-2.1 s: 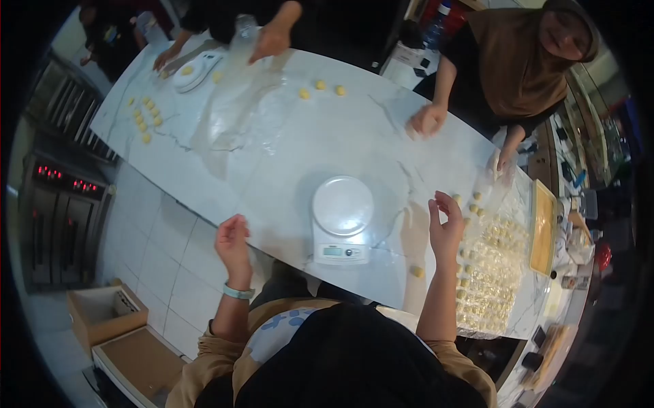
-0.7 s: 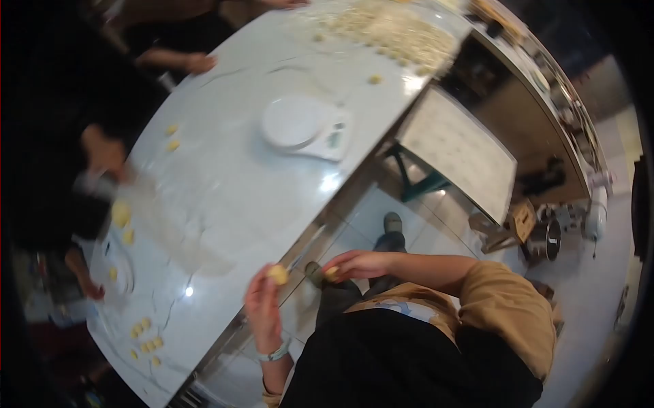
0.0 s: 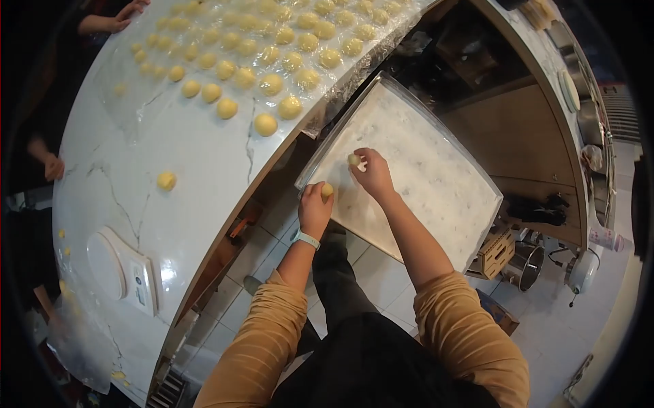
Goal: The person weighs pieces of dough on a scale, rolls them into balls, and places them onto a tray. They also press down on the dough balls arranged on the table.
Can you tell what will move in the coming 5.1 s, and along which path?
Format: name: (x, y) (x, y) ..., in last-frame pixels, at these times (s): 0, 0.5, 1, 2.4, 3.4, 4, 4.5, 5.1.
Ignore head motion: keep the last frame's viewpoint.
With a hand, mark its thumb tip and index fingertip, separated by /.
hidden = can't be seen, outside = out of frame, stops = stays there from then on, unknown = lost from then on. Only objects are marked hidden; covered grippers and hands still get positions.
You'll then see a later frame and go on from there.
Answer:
yellow dough ball: hidden hidden hidden (240, 342) (373, 125) stops
yellow dough ball: hidden hidden hidden (319, 279) (388, 100) stops
yellow dough ball: hidden hidden hidden hidden hidden hidden (120, 373) (116, 390)
yellow dough ball: hidden hidden hidden hidden hidden hidden (111, 363) (164, 392)
left hand: (331, 192)/(323, 179) (322, 221)/(312, 204) (144, 385)/(141, 384) (243, 354)/(238, 325) (362, 189)/(355, 173) (118, 387)/(114, 387) (118, 371)/(114, 373) (121, 395)/(111, 385)
right hand: (353, 165)/(356, 152) (361, 186)/(364, 166) (200, 368)/(195, 366) (318, 295)/(307, 273) (404, 126)/(412, 109) (107, 366)/(101, 365) (114, 364)/(109, 363) (165, 391)/(160, 386)

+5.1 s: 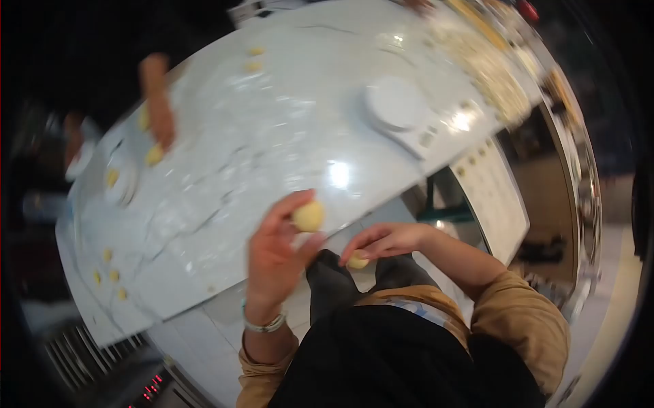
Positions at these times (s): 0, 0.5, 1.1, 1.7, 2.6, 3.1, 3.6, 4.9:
yellow dough ball: (308, 215) (469, 199) (470, 190) stops
yellow dough ball: (357, 260) (492, 197) (480, 178) stops
yellow dough ball: hidden hidden hidden hidden (117, 271) (182, 281) (498, 175) (490, 170)
yellow dough ball: hidden hidden hidden hidden hidden (210, 312) hidden (513, 178)
yellow dough ball: hidden hidden hidden hidden (112, 249) (383, 237) (512, 195) (496, 158)
left hand: (313, 227)/(311, 199) (472, 203)/(469, 193) (475, 199)/(474, 185) (180, 321)/(179, 321) (117, 270)/(115, 273) (179, 291)/(171, 263) (500, 179)/(496, 171) (509, 165)/(501, 171)
right hand: (364, 255)/(343, 255) (492, 196)/(495, 190) (483, 184)/(487, 172) (379, 247)/(377, 240) (110, 258)/(105, 250) (395, 239)/(379, 225) (516, 194)/(515, 192) (507, 181)/(508, 177)

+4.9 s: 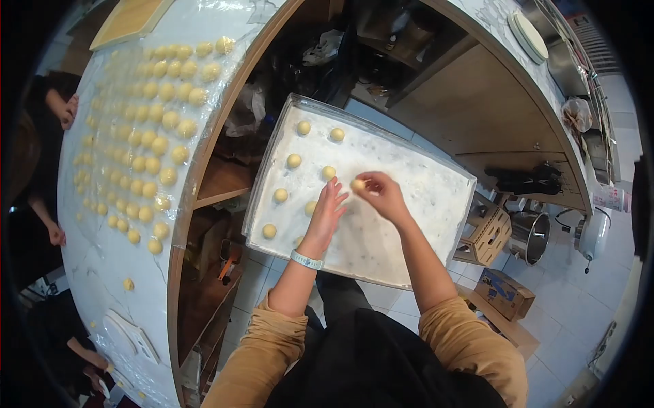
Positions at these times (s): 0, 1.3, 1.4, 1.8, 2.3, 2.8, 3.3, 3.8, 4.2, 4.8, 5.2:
yellow dough ball: (359, 185) (369, 148) stops
yellow dough ball: (140, 402) (140, 402) (140, 402) (144, 393) (120, 386) (99, 319) hidden hidden hidden (112, 291) (112, 291)
left hand: (325, 180)/(336, 177) (140, 385)/(137, 384) (139, 393)/(137, 392) (140, 389)/(142, 397) (122, 387)/(119, 382) (133, 386)/(128, 370) outside/(161, 402) (162, 399)/(161, 392) (151, 389)/(150, 382) (136, 368)/(136, 363) (134, 368)/(134, 363)
right hand: (357, 188)/(360, 175) (159, 301)/(155, 298) (144, 314)/(140, 311) (127, 313)/(122, 309) (111, 360)/(103, 360) (106, 312)/(96, 303) (113, 292)/(111, 291) (92, 264)/(89, 264) (96, 275)/(92, 272) (130, 291)/(127, 289) (126, 266)/(119, 268)

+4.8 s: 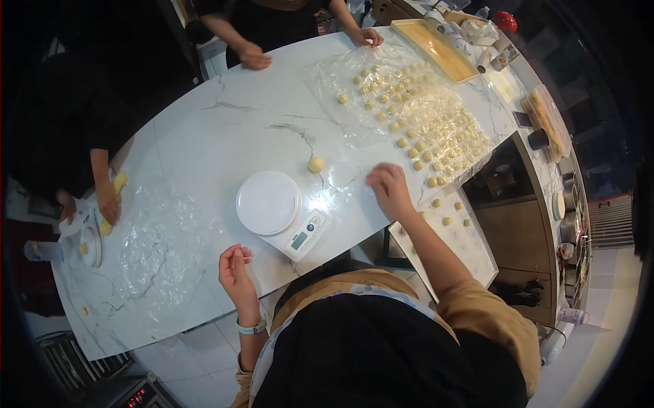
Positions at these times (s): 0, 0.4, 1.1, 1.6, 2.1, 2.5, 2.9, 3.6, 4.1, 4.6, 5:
yellow dough ball: (316, 164) (316, 164) (316, 164) (316, 164) (316, 164) (316, 164) (316, 164) (351, 182) (375, 195) (367, 182) (378, 205)
small yellow dough ball: hidden hidden hidden hidden hidden (380, 151) (370, 135) (352, 110) stops
left hand: (236, 249)/(239, 244) (225, 247)/(228, 242) (191, 251)/(194, 246) (273, 148)/(273, 140) (364, 137)/(363, 129) (373, 81)/(369, 80) (355, 101)/(357, 88) (208, 202)/(214, 198) (200, 236)/(204, 232) (218, 248)/(222, 244) (228, 257)/(232, 254)
right hand: (371, 183)/(368, 179) (379, 168)/(376, 163) (374, 161)/(370, 155) (367, 176)/(365, 171) (382, 162)/(380, 156) (377, 157)/(383, 141) (344, 129)/(352, 113) (335, 189)/(338, 183) (367, 190)/(370, 186) (371, 167)/(388, 147) (360, 157)/(365, 148)

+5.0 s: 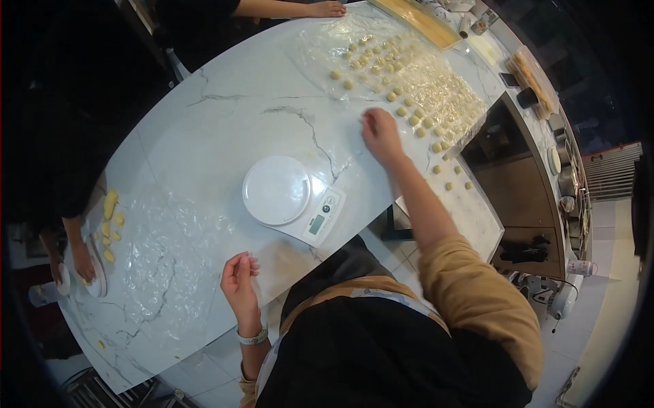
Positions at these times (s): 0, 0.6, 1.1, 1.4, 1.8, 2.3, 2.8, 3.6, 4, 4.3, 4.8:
yellow dough ball: (389, 176) (410, 208) (460, 214) (459, 199) (460, 198) (460, 198) (460, 198) hidden hidden hidden hidden
left hand: (244, 256)/(248, 252) (291, 257)/(289, 252) (264, 260)/(258, 251) (266, 262)/(256, 255) (279, 258)/(270, 253) (311, 295)/(307, 291) (225, 357)/(224, 355) (303, 316)/(297, 314) (254, 360)/(254, 357) (160, 381)/(157, 376) (133, 254)/(121, 259)
right hand: (363, 131)/(367, 120) (419, 212)/(413, 191) (459, 210)/(463, 210) (457, 201)/(464, 198) (409, 249)/(404, 246) (313, 381)/(310, 369) (322, 396)/(322, 394) (358, 374)/(350, 365) (343, 387)/(341, 389) (291, 297)/(283, 296) (354, 149)/(352, 146)

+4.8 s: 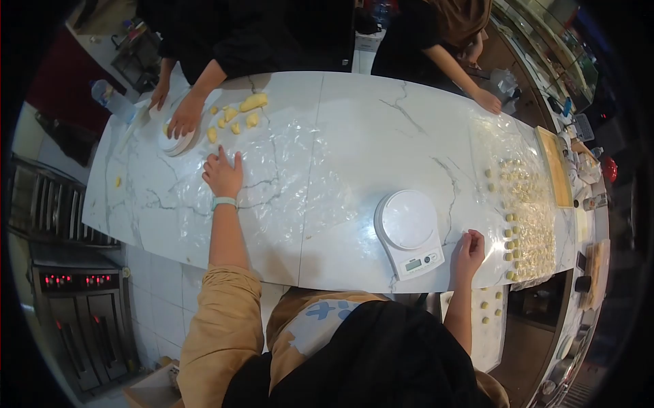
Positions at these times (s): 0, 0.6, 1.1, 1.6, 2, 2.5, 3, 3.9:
yellow dough lump: hidden hidden (165, 163) (165, 163) (148, 167) (405, 227) (465, 252) hidden
left hand: (239, 154)/(222, 147) (250, 156)/(233, 140) (249, 155)/(233, 141) (164, 162)/(146, 165) (156, 161)/(152, 163) (405, 236)/(406, 201) (362, 256)/(358, 237) (355, 254)/(358, 248)
right hand: (469, 234)/(469, 231) (469, 232)/(469, 230) (469, 232)/(469, 229) (469, 232)/(469, 229) (469, 233)/(468, 231) (410, 246)/(417, 222) (478, 241)/(477, 239) (466, 252)/(472, 251)

